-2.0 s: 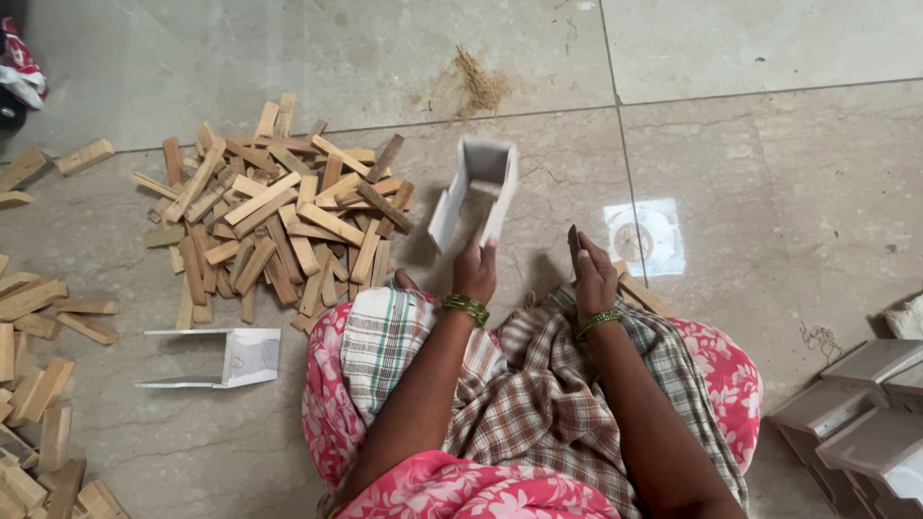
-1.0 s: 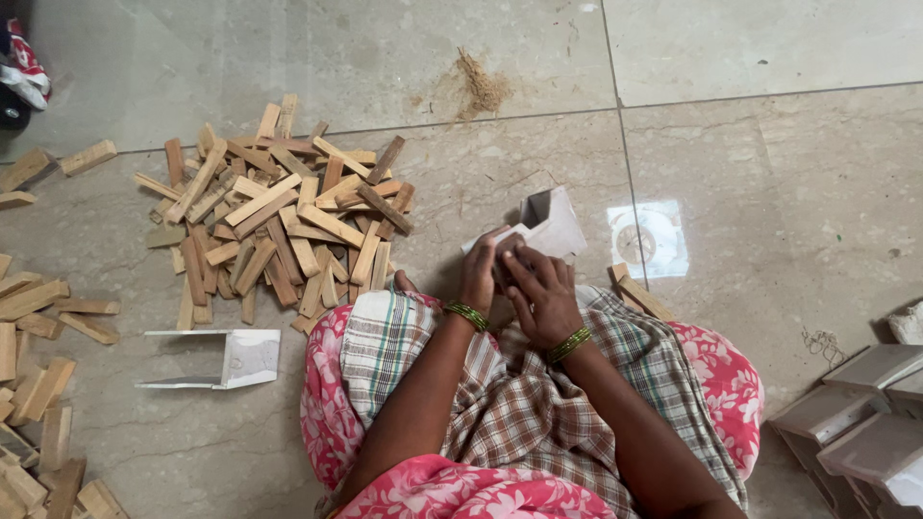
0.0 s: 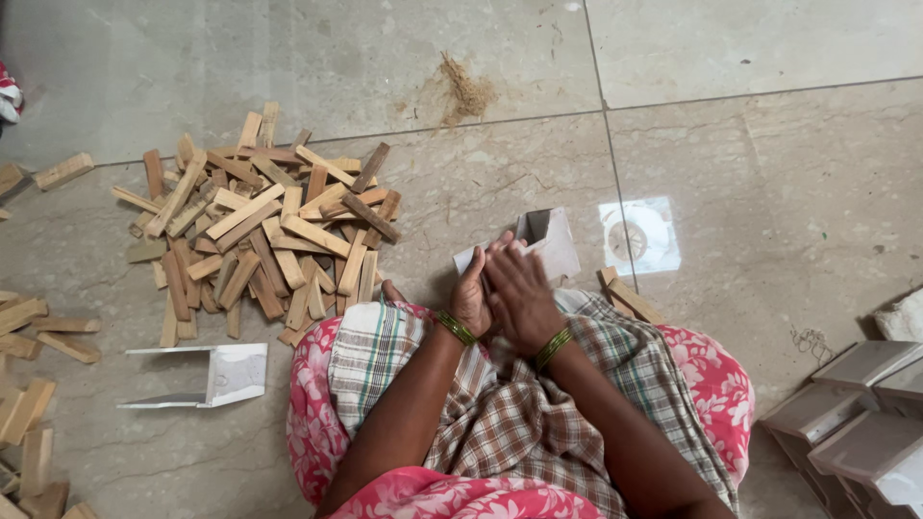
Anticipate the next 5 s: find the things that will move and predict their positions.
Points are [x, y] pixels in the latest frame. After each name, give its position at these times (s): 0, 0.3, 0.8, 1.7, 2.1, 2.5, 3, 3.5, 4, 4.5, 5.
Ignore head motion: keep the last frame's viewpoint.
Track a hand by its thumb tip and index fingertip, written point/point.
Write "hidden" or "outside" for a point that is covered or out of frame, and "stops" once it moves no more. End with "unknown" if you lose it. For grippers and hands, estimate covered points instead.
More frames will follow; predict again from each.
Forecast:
white U-shaped wooden holder: [525, 248] [514, 263] [515, 260] [512, 261] [513, 263] [511, 263] [510, 262] [511, 261] [513, 259] [479, 246] [467, 255]
dark sandpaper piece: hidden hidden hidden hidden hidden hidden hidden hidden [581, 238] [535, 260] [526, 272]
left hand: [474, 244]/[510, 232] [481, 246]/[517, 233] [477, 245]/[518, 233] [471, 244]/[510, 233] [473, 245]/[511, 235] [472, 243]/[510, 233] [470, 245]/[508, 235] [469, 243]/[507, 231] [467, 239]/[504, 228] [519, 284]/[490, 227] [492, 266]/[501, 227]
right hand: [496, 296]/[492, 258] [534, 266]/[530, 248] [529, 274]/[516, 238] [534, 265]/[538, 232] [550, 252]/[561, 219] [548, 251]/[562, 220] [546, 250]/[557, 218] [542, 254]/[549, 221] [571, 241]/[578, 216] [544, 256]/[539, 237] [535, 273]/[520, 255]

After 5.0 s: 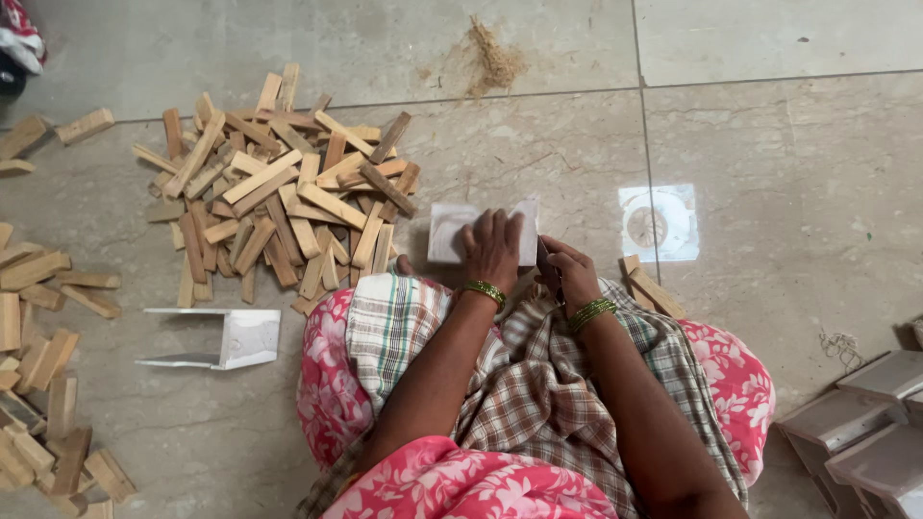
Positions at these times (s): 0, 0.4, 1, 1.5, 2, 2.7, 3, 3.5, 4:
white U-shaped wooden holder: [483, 234] [539, 217] [534, 211] [547, 212] [539, 202] [534, 220] [542, 219] [523, 243] [535, 231]
dark sandpaper piece: [542, 255] [608, 233] [536, 228] [545, 229] [540, 217] [536, 229] [504, 231] hidden hidden
left hand: [508, 246]/[521, 207] [534, 238]/[488, 183] [523, 296]/[483, 207] [530, 272]/[511, 186] [533, 249]/[508, 172] [496, 237]/[508, 169] [504, 230]/[518, 202] [504, 236]/[522, 204] [505, 239]/[522, 207]
right hand: [551, 256]/[538, 237] [618, 234]/[628, 203] [541, 265]/[534, 235] [547, 273]/[546, 234] [543, 253]/[538, 222] [548, 252]/[526, 224] [514, 262]/[497, 232] [533, 239]/[525, 202] [521, 256]/[507, 221]

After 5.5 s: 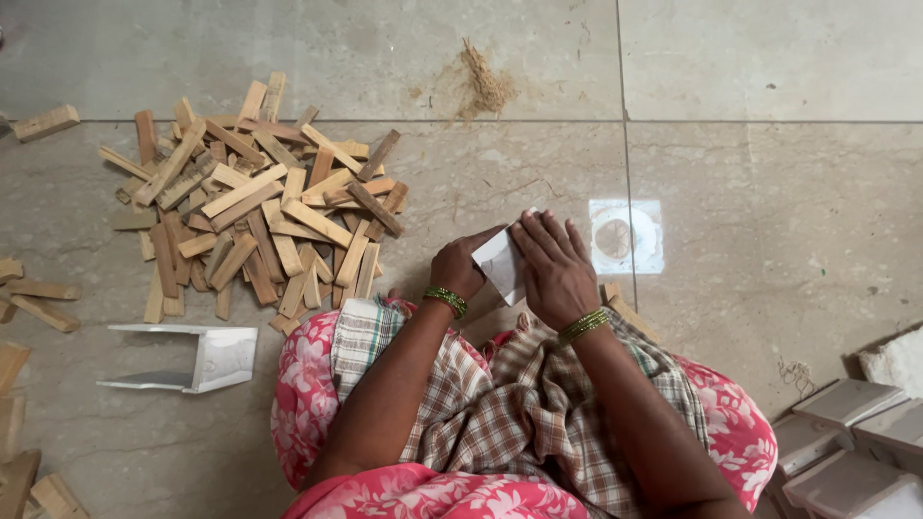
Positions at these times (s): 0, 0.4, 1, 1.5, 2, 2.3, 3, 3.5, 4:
white U-shaped wooden holder: [505, 261] [504, 261] [509, 257] [514, 238] [513, 224] [518, 227] [504, 221] stops
dark sandpaper piece: hidden hidden [531, 226] [584, 210] [563, 236] [548, 246] [529, 235] hidden hidden
left hand: [487, 258]/[505, 225] [485, 260]/[503, 227] [485, 259]/[504, 225] [478, 248]/[492, 212] [494, 264]/[460, 196] [537, 282]/[520, 198] [519, 208]/[508, 166] stops
right hand: [523, 262]/[510, 227] [520, 262]/[508, 229] [526, 259]/[534, 213] [590, 233]/[602, 191] [574, 240]/[574, 209] [559, 247]/[549, 220] [538, 241]/[527, 219] [537, 248]/[524, 227] [535, 251]/[519, 244]

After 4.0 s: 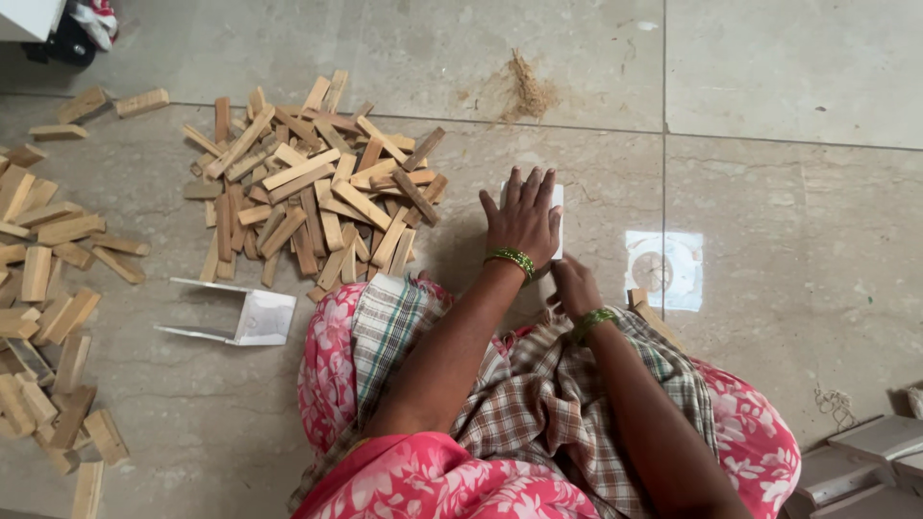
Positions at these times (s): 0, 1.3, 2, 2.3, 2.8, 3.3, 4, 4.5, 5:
white U-shaped wooden holder: [538, 223] [534, 223] [533, 224] [531, 229] [535, 232] [501, 235] [496, 246] [489, 253] [482, 241]
dark sandpaper piece: hidden hidden hidden [556, 264] [546, 282] [526, 260] [526, 261] [513, 257] [493, 255]
left hand: [556, 212]/[549, 170] [553, 212]/[545, 170] [554, 211]/[545, 170] [548, 216]/[547, 181] [553, 222]/[554, 188] [494, 212]/[494, 182] [492, 249]/[492, 197] [492, 253]/[485, 203] [470, 235]/[450, 191]
right hand: [564, 257]/[549, 251] [561, 255]/[548, 246] [567, 260]/[556, 243] [571, 253]/[554, 256] [552, 257]/[550, 235] [526, 263]/[531, 240] [532, 255]/[539, 232] [518, 262]/[526, 232] [501, 281]/[501, 250]

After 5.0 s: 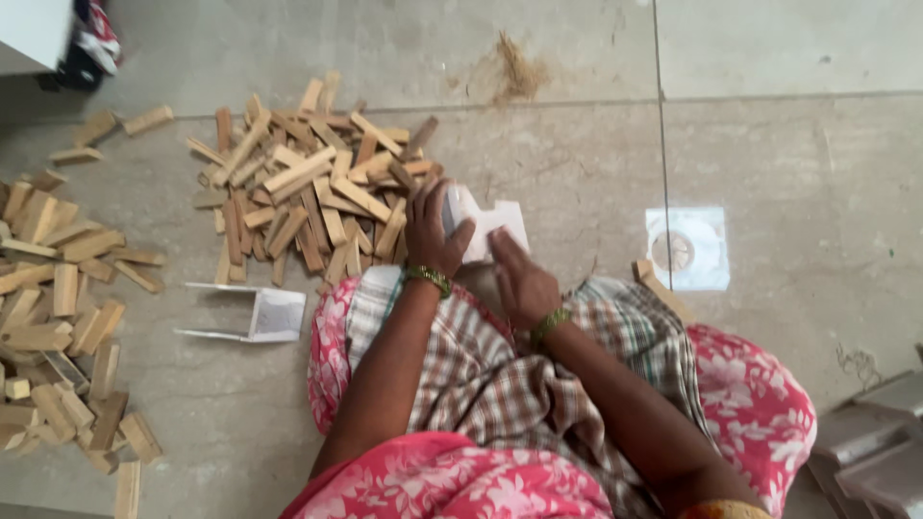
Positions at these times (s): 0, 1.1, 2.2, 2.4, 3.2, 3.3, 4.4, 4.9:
white U-shaped wooden holder: [485, 226] [480, 222] [492, 226] [498, 226] [507, 244] [506, 240] [513, 248] [515, 232]
dark sandpaper piece: [498, 241] [509, 245] [540, 237] [556, 222] [526, 225] [534, 218] [553, 212] [547, 232]
left hand: [472, 221]/[448, 179] [464, 210]/[436, 175] [468, 197]/[452, 180] [452, 195]/[440, 193] [460, 204]/[463, 221] [461, 197]/[464, 212] [463, 206]/[470, 223] [456, 205]/[475, 228]
right hand: [507, 265]/[505, 235] [516, 267]/[515, 237] [539, 249]/[538, 226] [555, 237]/[562, 210] [524, 249]/[520, 211] [526, 246]/[519, 212] [552, 233]/[553, 198] [558, 253]/[555, 223]

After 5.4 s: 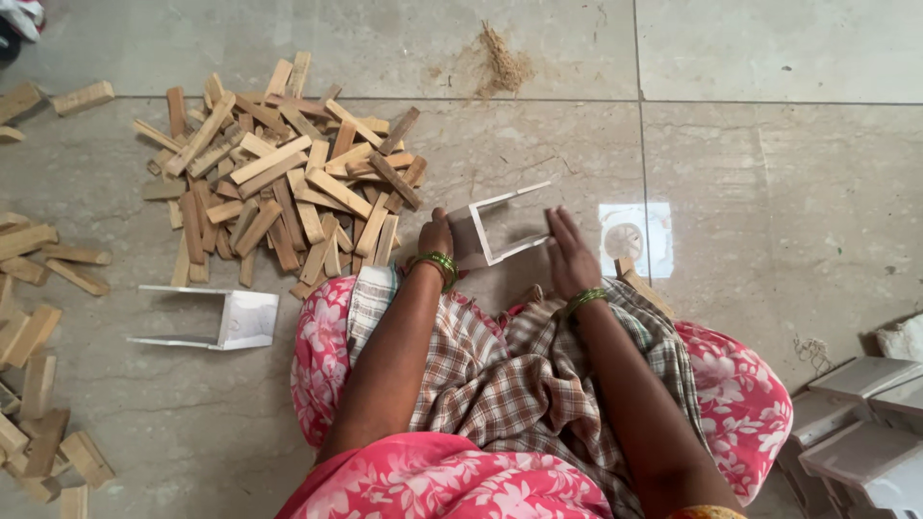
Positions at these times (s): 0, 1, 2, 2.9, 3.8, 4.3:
white U-shaped wooden holder: [495, 229] [499, 230] [498, 212] [511, 214] [493, 202] [500, 221]
dark sandpaper piece: [530, 231] [539, 235] [565, 228] [586, 211] [568, 221] hidden
left hand: [444, 204]/[442, 202] [441, 189]/[448, 211] [431, 198]/[454, 216] [488, 205]/[444, 161] [492, 243]/[518, 217] [524, 268]/[520, 247]
right hand: [548, 240]/[546, 210] [536, 268]/[523, 236] [557, 239]/[562, 210] [577, 219]/[600, 188] [566, 231]/[577, 206] [550, 253]/[549, 220]

